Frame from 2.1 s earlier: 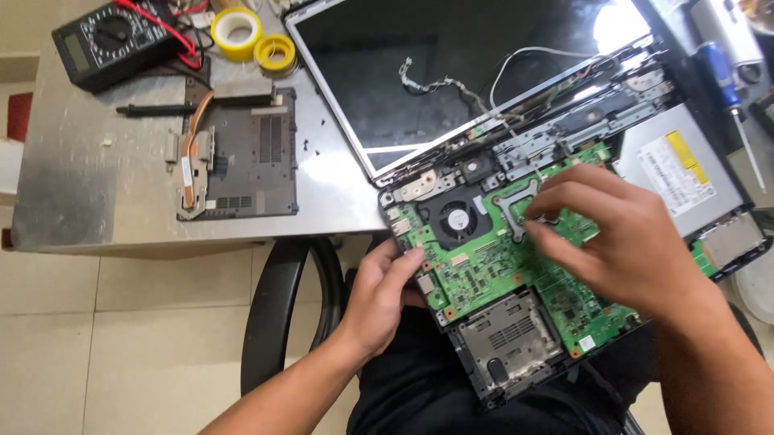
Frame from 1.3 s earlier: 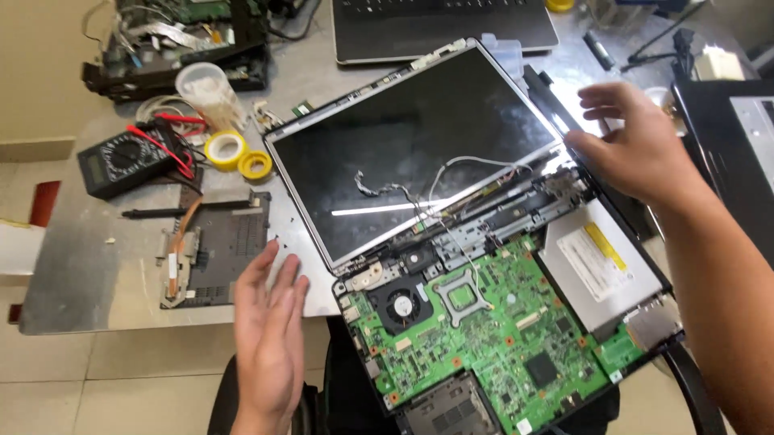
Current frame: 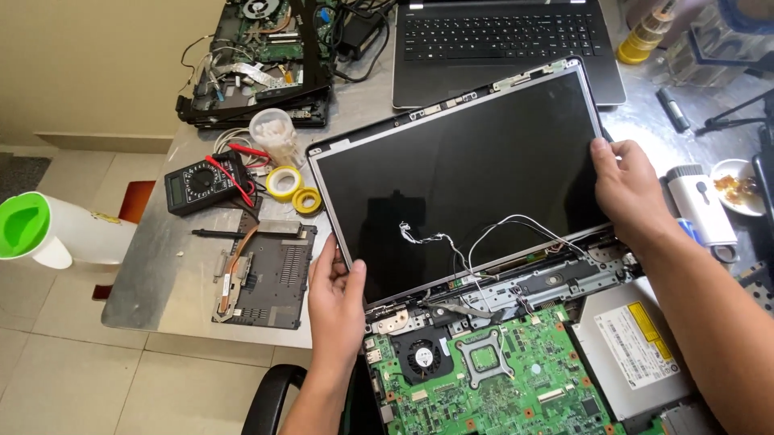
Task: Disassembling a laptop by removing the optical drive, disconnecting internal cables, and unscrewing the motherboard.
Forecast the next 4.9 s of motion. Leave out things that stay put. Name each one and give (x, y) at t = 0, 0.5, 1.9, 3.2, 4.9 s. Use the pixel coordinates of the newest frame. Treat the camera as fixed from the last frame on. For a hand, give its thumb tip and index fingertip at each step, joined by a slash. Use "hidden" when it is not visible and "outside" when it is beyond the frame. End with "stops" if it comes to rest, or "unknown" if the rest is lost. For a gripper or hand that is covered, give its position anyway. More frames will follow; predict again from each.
laptop base with green motherboard: (532, 369) (517, 355) (502, 321) stops
laptop screen panel: (460, 184) (448, 159) (457, 178) (484, 170) (484, 170)
black palmrest cover with metal plate: (767, 181) (767, 181) outside hidden (267, 38)
left hand: (358, 264)/(330, 237) (338, 223)/(318, 196) (391, 214)/(345, 180) (567, 328)/(506, 207) (211, 73)/(200, 76)
right hand: (600, 139)/(598, 162) (616, 131)/(605, 146) outside unknown

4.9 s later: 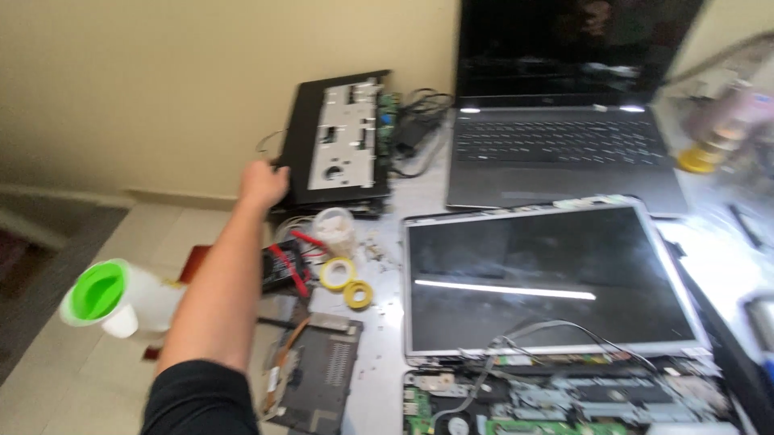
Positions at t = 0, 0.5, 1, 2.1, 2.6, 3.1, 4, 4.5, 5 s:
black palmrest cover with metal plate: (336, 139) hidden hidden (318, 182) stops
black laptop keyboard: hidden outside outside (302, 110) (338, 136) (340, 152) stops
hard drive in perforated caddy: outside outside outside hidden hidden outside (402, 330) (216, 360) (243, 359)

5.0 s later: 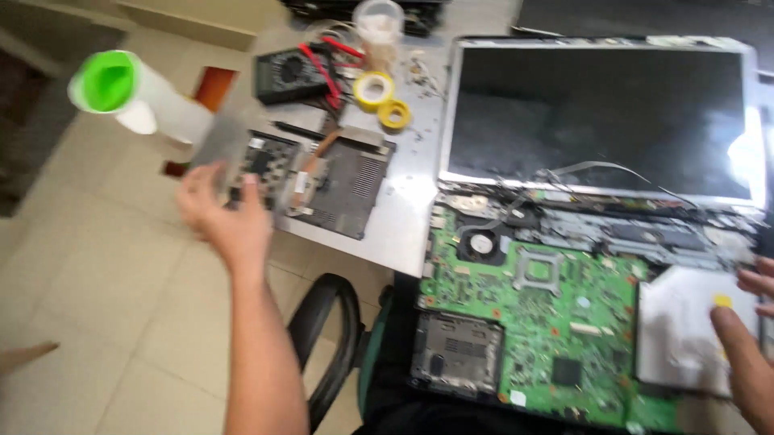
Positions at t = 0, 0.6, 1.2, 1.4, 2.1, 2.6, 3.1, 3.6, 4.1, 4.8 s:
laptop screen panel: (602, 121) (602, 121) (602, 121) (602, 121) (602, 121) (607, 121) (628, 108) (630, 105) (623, 139) (623, 139)
left hand: (252, 182)/(230, 168) (432, 321)/(417, 265) (434, 335)/(422, 281) (437, 325)/(424, 270) (449, 211)/(430, 169) (462, 117)/(448, 91) (480, 98)/(468, 71) (506, 92)/(497, 63) (487, 166)/(487, 118) (460, 392)/(409, 292)

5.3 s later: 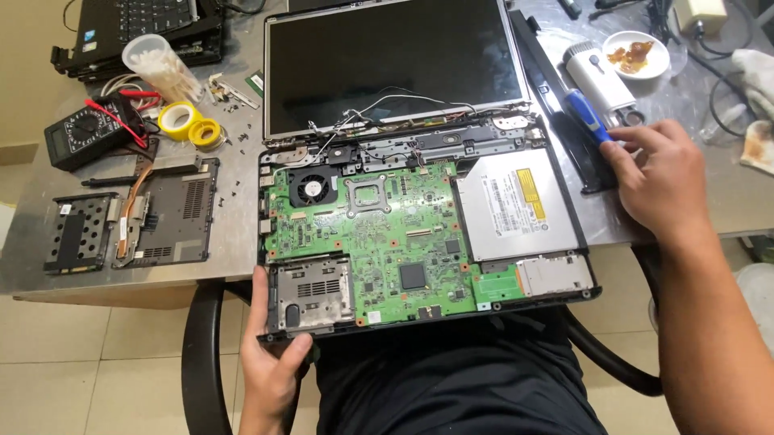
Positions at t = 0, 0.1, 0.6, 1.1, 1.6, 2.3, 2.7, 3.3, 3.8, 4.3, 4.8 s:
silver optical drive with yellow label: (516, 204) (516, 204) (516, 204) (516, 204) (516, 201) (526, 199) (527, 203) (529, 204) (528, 208) (526, 204) (550, 201)
left hand: (307, 332)/(260, 272) (308, 335)/(261, 275) (261, 287)/(234, 263) (528, 335)/(485, 209) (499, 317)/(482, 203) (515, 324)/(490, 196) (469, 275)/(529, 212) (463, 236)/(535, 228) (485, 262)/(524, 199) (539, 310)/(522, 185) (539, 317)/(547, 191)
right hand: (607, 144)/(610, 134) (613, 138)/(615, 130) (609, 143)/(610, 134) (642, 167)/(649, 142) (545, 237)/(556, 192) (529, 253)/(544, 196) (531, 256)/(546, 201) (532, 258)/(546, 204) (572, 231)/(588, 187) (600, 258)/(595, 190) (612, 252)/(587, 165)

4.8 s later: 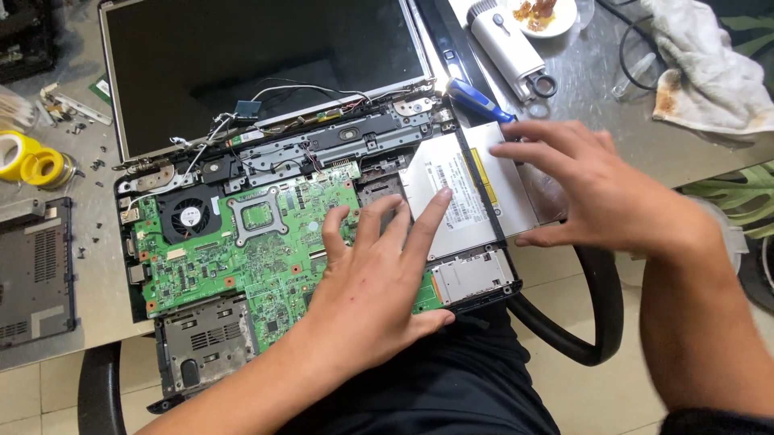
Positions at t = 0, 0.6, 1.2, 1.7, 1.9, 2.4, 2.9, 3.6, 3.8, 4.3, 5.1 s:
silver optical drive with yellow label: (466, 190) (478, 184) (534, 170) (571, 204) (482, 281) (371, 301) (362, 302) (411, 251) (411, 254) (439, 241) (381, 256)
left hand: (452, 326)/(443, 192) (449, 329)/(427, 191) (447, 324)/(420, 227) (473, 337)/(420, 169) (508, 411)/(428, 171) (438, 358)/(255, 259) (429, 366)/(208, 302) (345, 277)/(366, 226) (347, 275)/(374, 235) (334, 289)/(356, 217) (340, 304)/(346, 247)
right hand: (527, 244)/(493, 152) (533, 243)/(473, 141) (589, 229)/(529, 131) (604, 292)/(597, 153) (531, 355)/(497, 213) (423, 335)/(383, 268) (415, 317)/(396, 271) (479, 221)/(468, 209) (479, 224)/(466, 212) (493, 255)/(519, 215) (460, 307)/(464, 213)

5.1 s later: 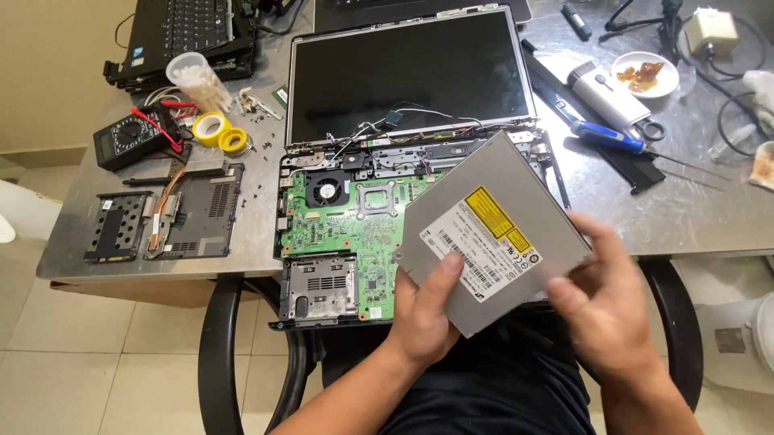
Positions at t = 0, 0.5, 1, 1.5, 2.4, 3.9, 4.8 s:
silver optical drive with yellow label: (490, 233) (497, 235) (493, 231) (488, 238) (569, 288) (536, 315) (466, 255)
left hand: (453, 259)/(458, 225) (466, 254)/(468, 226) (480, 250)/(435, 220) (479, 258)/(428, 226) (533, 311)/(517, 280) (530, 356)/(522, 222) (389, 262)/(471, 221)
right hand: (554, 281)/(563, 215) (537, 278)/(558, 234) (523, 285)/(555, 246) (516, 292)/(549, 258) (570, 279)/(603, 261) (544, 416)/(543, 248) (490, 353)/(504, 271)

